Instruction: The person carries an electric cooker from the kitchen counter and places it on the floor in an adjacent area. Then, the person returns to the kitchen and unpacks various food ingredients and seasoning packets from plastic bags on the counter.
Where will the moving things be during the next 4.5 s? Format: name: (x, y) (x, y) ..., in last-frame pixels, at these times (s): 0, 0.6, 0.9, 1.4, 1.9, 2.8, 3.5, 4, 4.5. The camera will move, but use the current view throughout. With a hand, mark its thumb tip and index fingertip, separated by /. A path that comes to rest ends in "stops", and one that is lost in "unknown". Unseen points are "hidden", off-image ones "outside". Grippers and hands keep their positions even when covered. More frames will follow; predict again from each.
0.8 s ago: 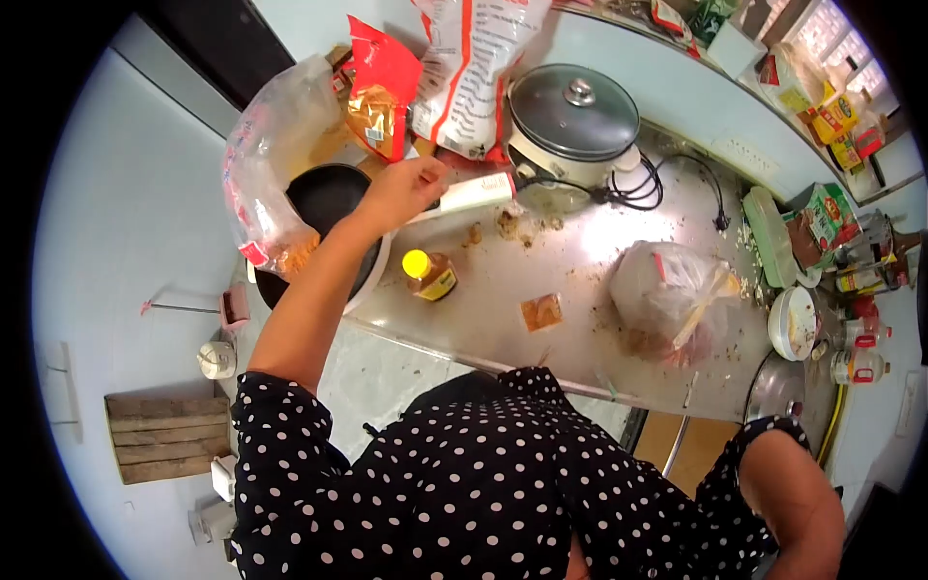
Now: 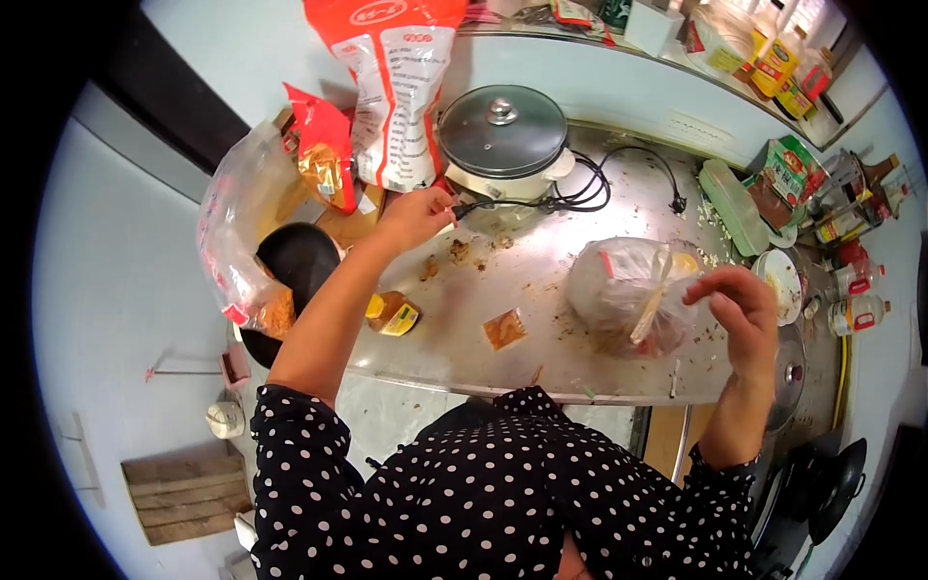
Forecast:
knotted translucent plastic bag with red packets: (634, 294) (630, 295) (659, 284) (761, 340) (675, 533) outside outside (591, 564) (607, 564)
small clear and green plastic strip: (586, 390) (586, 390) (586, 390) (586, 390) (586, 390) (628, 512) (530, 492) hidden hidden
left hand: (449, 217)/(446, 208) (465, 231)/(459, 202) (521, 267)/(526, 241) (559, 306)/(566, 283) (547, 394)/(565, 375) (617, 511)/(619, 507) (526, 498)/(533, 488) (475, 457)/(482, 446) (474, 502)/(479, 488)
right hand: (714, 309)/(704, 285) (661, 303)/(668, 290) (705, 273)/(711, 275) (810, 329)/(809, 327) (722, 551)/(719, 554) outside outside outside outside

